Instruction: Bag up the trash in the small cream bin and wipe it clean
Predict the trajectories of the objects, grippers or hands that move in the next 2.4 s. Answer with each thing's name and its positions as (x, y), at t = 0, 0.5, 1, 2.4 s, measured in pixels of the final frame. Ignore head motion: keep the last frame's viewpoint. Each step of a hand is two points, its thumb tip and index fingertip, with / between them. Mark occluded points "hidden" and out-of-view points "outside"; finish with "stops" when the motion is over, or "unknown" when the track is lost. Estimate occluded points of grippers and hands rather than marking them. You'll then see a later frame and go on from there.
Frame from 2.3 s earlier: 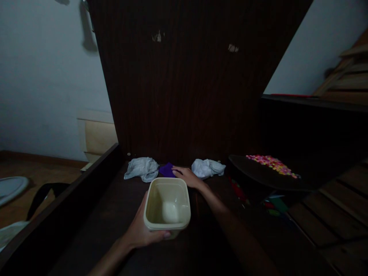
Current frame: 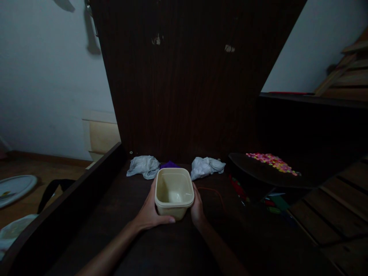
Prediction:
white plastic bag: (143, 166) (143, 166) (143, 166) (163, 147)
left hand: (173, 221)/(160, 176) (146, 180)/(152, 169) (148, 171)/(148, 171) (148, 128)/(149, 132)
right hand: (192, 185)/(184, 180) (198, 178)/(190, 174) (199, 175)/(191, 174) (181, 139)/(182, 138)

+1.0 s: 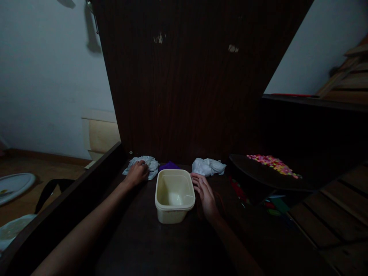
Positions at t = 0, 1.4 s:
white plastic bag: (143, 166) (164, 148)
left hand: (148, 171)/(148, 171) (149, 129)/(150, 133)
right hand: (200, 177)/(191, 175) (182, 139)/(183, 139)

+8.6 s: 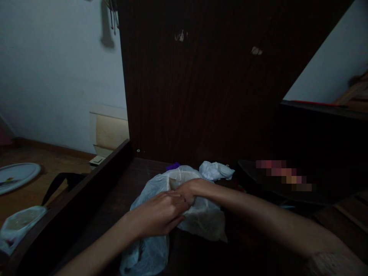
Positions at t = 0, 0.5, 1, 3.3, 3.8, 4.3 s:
left hand: (181, 218)/(186, 217) (180, 217)/(191, 208) (186, 234)/(194, 210) (186, 208)/(184, 204) unknown

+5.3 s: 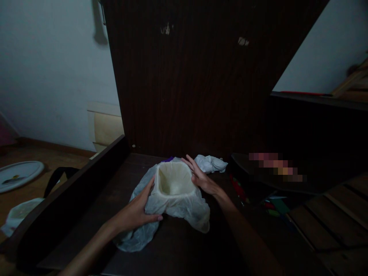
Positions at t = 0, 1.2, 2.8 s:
white plastic bag: (170, 200) (176, 189) (175, 191)
left hand: (161, 216)/(154, 175) (150, 182)/(154, 161) (159, 164)/(169, 167)
right hand: (189, 181)/(184, 155) (198, 195)/(182, 170) unknown

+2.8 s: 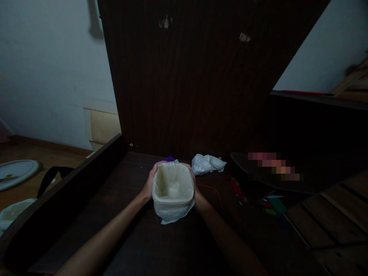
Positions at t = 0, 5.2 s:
left hand: (157, 165)/(167, 167) (169, 215)/(163, 170)

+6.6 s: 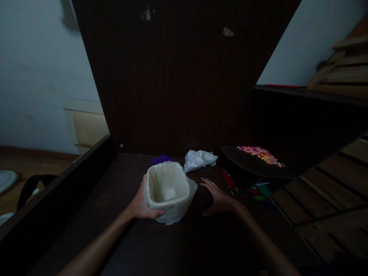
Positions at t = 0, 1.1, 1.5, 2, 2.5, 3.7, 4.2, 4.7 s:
white plastic bag: (169, 192) (168, 194) (167, 194) (167, 207) (167, 208) (168, 196) (169, 197) (162, 191)
brown bin rim ring: hidden (167, 184) (167, 184) (165, 184) (165, 184) (168, 185) (170, 193) (163, 187)
left hand: (164, 212)/(156, 172) (164, 213)/(156, 171) (164, 213)/(157, 171) (165, 213)/(155, 166) (165, 213)/(156, 168) (164, 214)/(156, 172) (163, 225)/(157, 174) (157, 214)/(151, 169)
right hand: (205, 217)/(197, 185) (171, 208)/(160, 167) (172, 211)/(162, 163) (144, 210)/(145, 165) (147, 196)/(147, 165) unknown

